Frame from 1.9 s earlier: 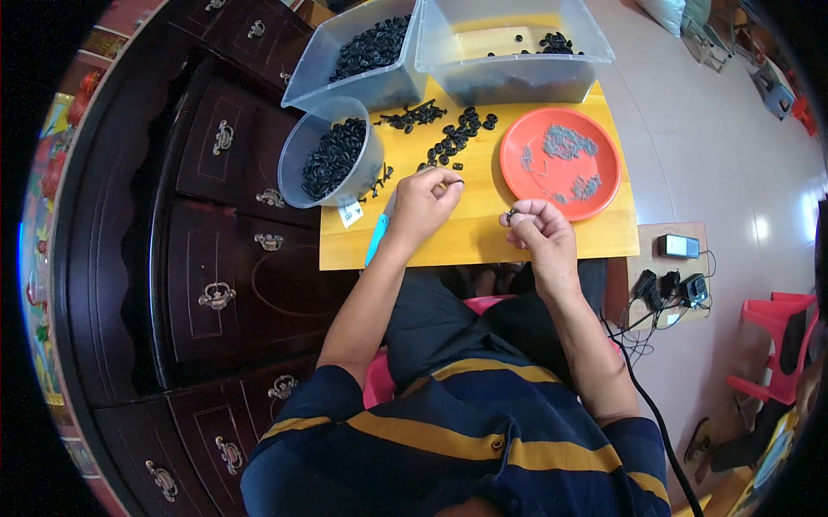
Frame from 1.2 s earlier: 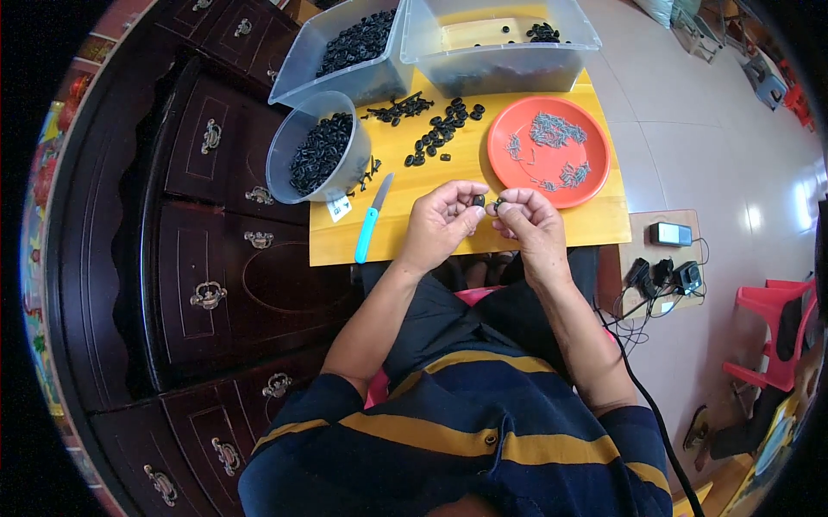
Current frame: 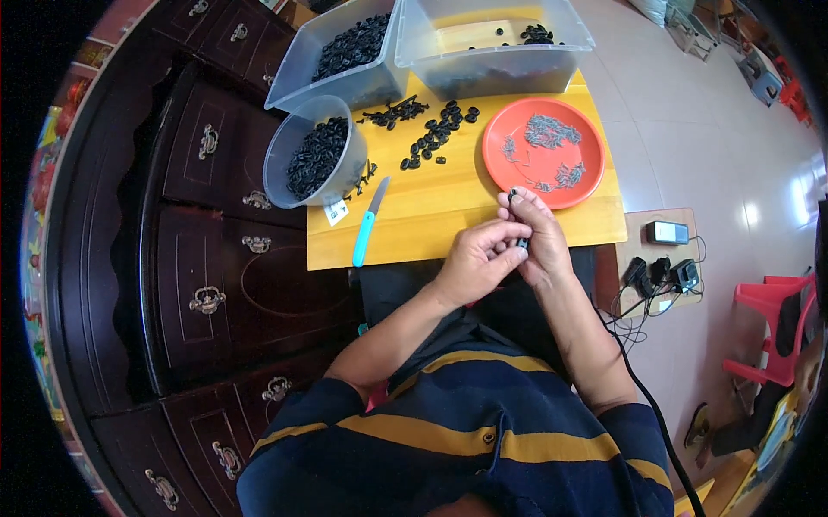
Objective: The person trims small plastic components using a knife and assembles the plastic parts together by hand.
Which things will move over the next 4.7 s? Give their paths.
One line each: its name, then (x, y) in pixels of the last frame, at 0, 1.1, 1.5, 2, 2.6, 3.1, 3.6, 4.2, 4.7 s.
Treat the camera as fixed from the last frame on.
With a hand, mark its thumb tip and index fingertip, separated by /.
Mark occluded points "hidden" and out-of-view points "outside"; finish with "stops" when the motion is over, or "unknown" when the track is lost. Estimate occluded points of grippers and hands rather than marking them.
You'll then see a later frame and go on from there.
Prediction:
small black plastic part: (511, 195) (509, 195) (509, 197) (508, 196) (496, 207) (490, 208) (489, 209) (500, 207) (498, 204)
small black plastic shell: (523, 243) hidden hidden hidden (478, 202) (481, 206) (485, 207) (495, 206) (494, 203)
left hand: (520, 254)/(528, 236) (516, 264)/(522, 253) (520, 254)/(524, 244) (504, 256)/(515, 238) (481, 215)/(481, 189) (483, 219)/(489, 197) (491, 225)/(501, 193) (499, 219)/(501, 196) (500, 211)/(504, 192)
right hand: (517, 197)/(515, 191) (515, 196)/(515, 190) (513, 198)/(512, 191) (512, 200)/(512, 191) (502, 207)/(501, 198) (498, 209)/(496, 201) (495, 208)/(486, 211) (514, 202)/(504, 207) (510, 200)/(498, 205)

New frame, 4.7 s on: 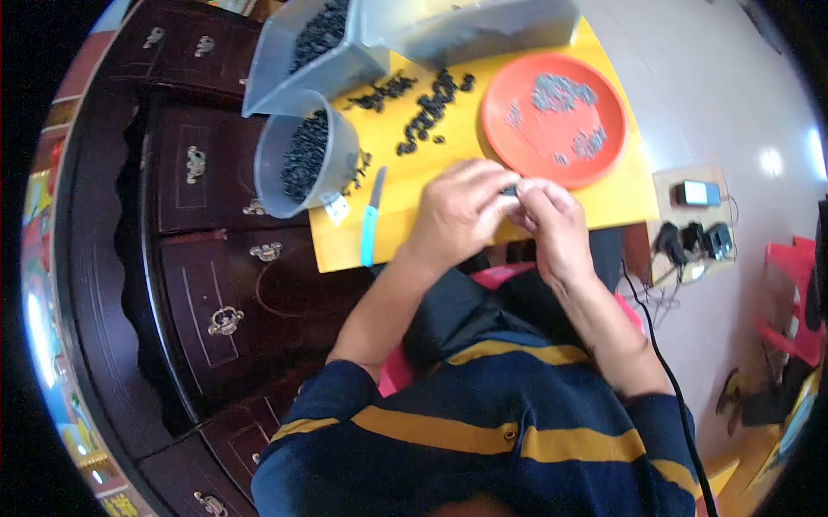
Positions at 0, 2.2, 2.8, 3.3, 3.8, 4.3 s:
left hand: (514, 201)/(516, 180) (298, 68)/(294, 45) (442, 144)/(440, 132) (436, 127)/(436, 123) (437, 123)/(433, 122) (441, 121)/(436, 122)
right hand: (525, 185)/(511, 191) (483, 224)/(482, 227) (482, 230)/(483, 229) (484, 234)/(485, 234) (480, 228)/(482, 232) (476, 226)/(478, 230)

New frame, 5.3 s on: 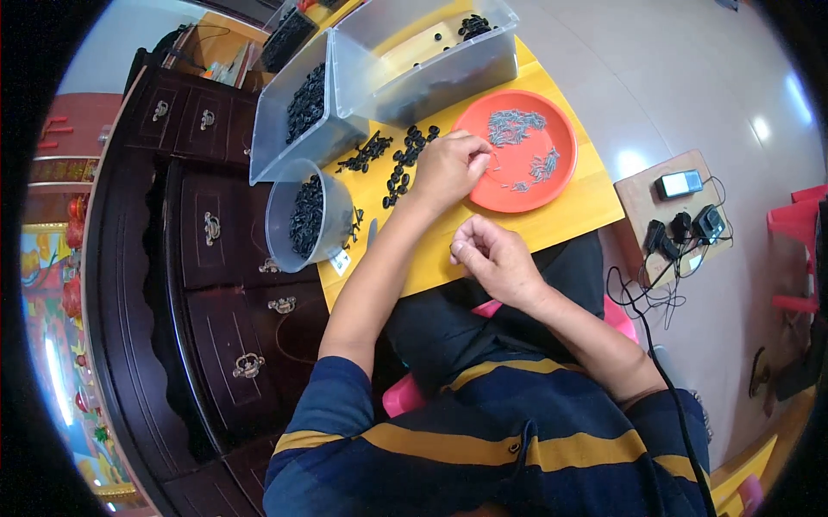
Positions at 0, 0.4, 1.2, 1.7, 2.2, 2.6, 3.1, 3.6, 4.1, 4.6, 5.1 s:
small black plastic part: hidden hidden hidden hidden hidden (479, 212) (471, 219) stops
tiny metal pin: hidden hidden hidden hidden hidden (474, 204) (464, 220) (465, 221) (466, 223) (463, 230) hidden
left hand: (486, 156)/(486, 149) (492, 155)/(492, 151) (501, 151)/(497, 152) (524, 153)/(525, 151) (516, 150)/(513, 147) (463, 201)/(464, 199) (458, 220)/(455, 218) (457, 222)/(455, 221) (460, 223)/(455, 222) (457, 237)/(455, 230) (405, 194)/(402, 184)
right hand: (458, 245)/(463, 250) (458, 244)/(463, 248) (457, 245)/(461, 248) (460, 244)/(464, 247) (456, 244)/(462, 246) (485, 208)/(480, 213) (476, 215)/(474, 213) (478, 218)/(476, 212) (476, 222)/(476, 216) (473, 229)/(473, 223) (479, 223)/(478, 217)

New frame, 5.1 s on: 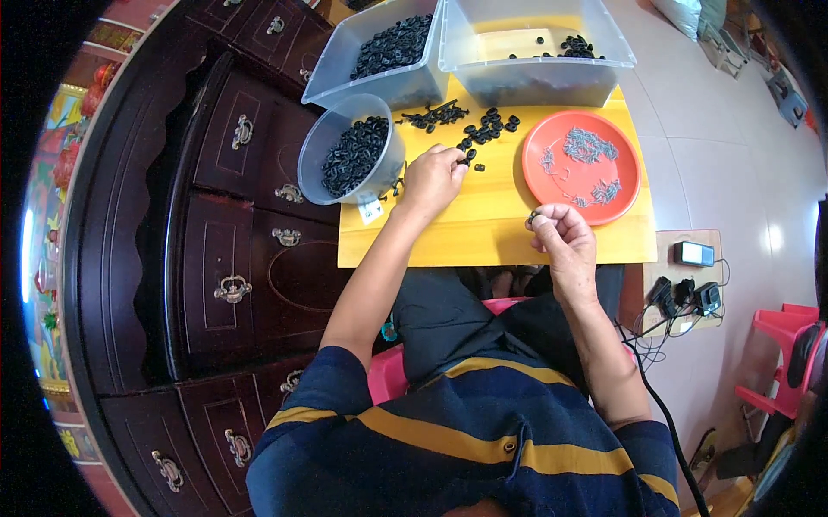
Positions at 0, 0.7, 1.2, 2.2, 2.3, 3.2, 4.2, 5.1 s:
small black plastic part: (532, 218) (537, 214) (545, 205) (557, 202) (556, 202) (538, 212) (531, 219) (532, 217)
small black plastic shell: hidden (496, 192) (524, 207) hidden hidden (526, 204) (514, 200) (515, 208)
left hand: (463, 168)/(462, 157) (494, 186)/(496, 192) (521, 213)/(528, 198) (557, 264)/(562, 257) (556, 263)/(561, 254) (526, 209)/(529, 193) (514, 208)/(524, 192) (513, 204)/(519, 197)
right hand: (538, 219)/(538, 213) (545, 213)/(543, 209) (551, 209)/(549, 203) (561, 207)/(560, 202) (561, 207)/(560, 203) (546, 212)/(546, 205) (537, 218)/(535, 213) (539, 218)/(537, 211)

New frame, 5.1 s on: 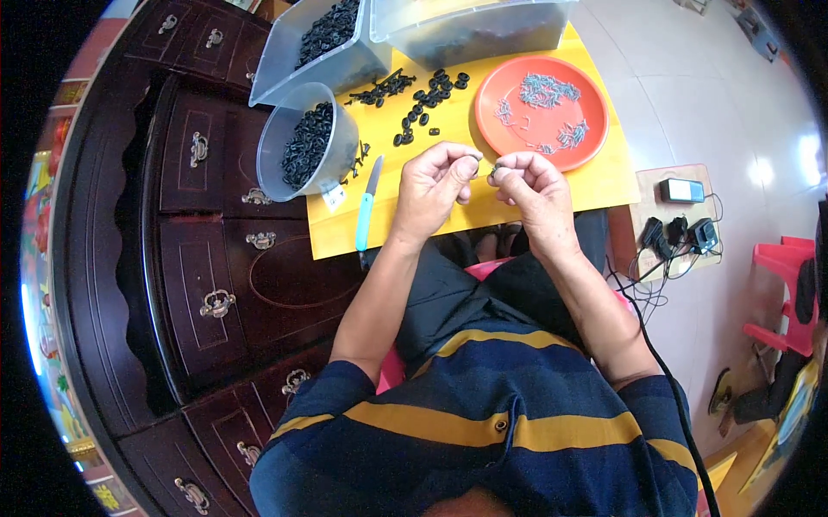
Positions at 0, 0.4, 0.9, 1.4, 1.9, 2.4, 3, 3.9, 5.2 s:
small black plastic shell: (475, 165) (481, 163) (482, 164) (487, 171) (495, 168) (496, 169) (499, 172) hidden hidden
small black plastic part: (435, 131) (435, 131) (435, 131) (435, 131) (435, 131) (435, 131) (435, 131) (435, 131) (498, 174)
left hand: (471, 161)/(478, 154) (478, 173)/(487, 151) (481, 174)/(490, 153) (484, 183)/(500, 160) (497, 179)/(498, 153) (501, 182)/(501, 161) (503, 179)/(505, 162) (326, 52)/(319, 36) (492, 171)/(496, 167)
right hand: (502, 172)/(499, 165) (501, 173)/(498, 166) (502, 172)/(498, 166) (498, 174)/(492, 176) (512, 163)/(504, 166) (513, 165)/(501, 171) (513, 169)/(505, 175) (475, 199)/(476, 202) (511, 163)/(495, 169)

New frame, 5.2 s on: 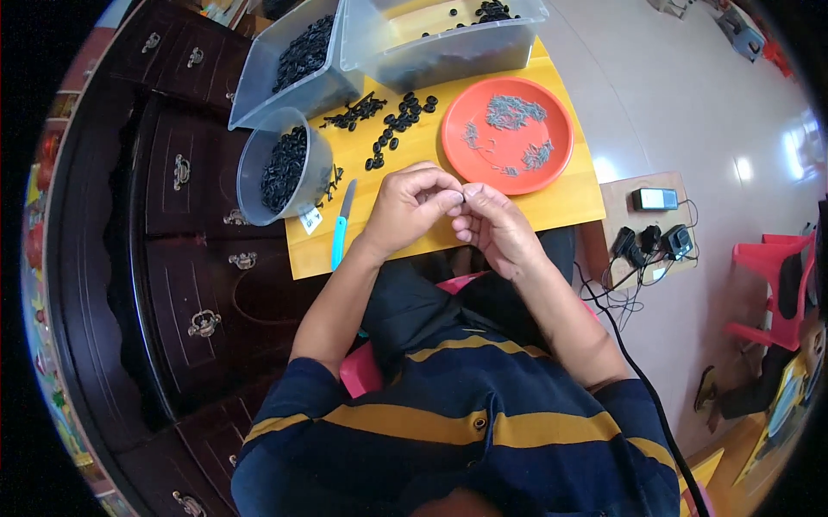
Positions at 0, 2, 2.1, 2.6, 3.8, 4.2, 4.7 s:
tiny metal pin: hidden (481, 147) (478, 146) (459, 187) (452, 197) stops
left hand: (456, 197)/(460, 192) (470, 144)/(474, 141) (467, 146)/(472, 142) (449, 187)/(448, 170) (446, 192)/(444, 175) (444, 194)/(442, 175) (443, 202)/(446, 178)
right hand: (474, 188)/(459, 194) (452, 201)/(445, 197) (456, 199)/(449, 193) (470, 190)/(469, 179) (461, 201)/(461, 190) stops

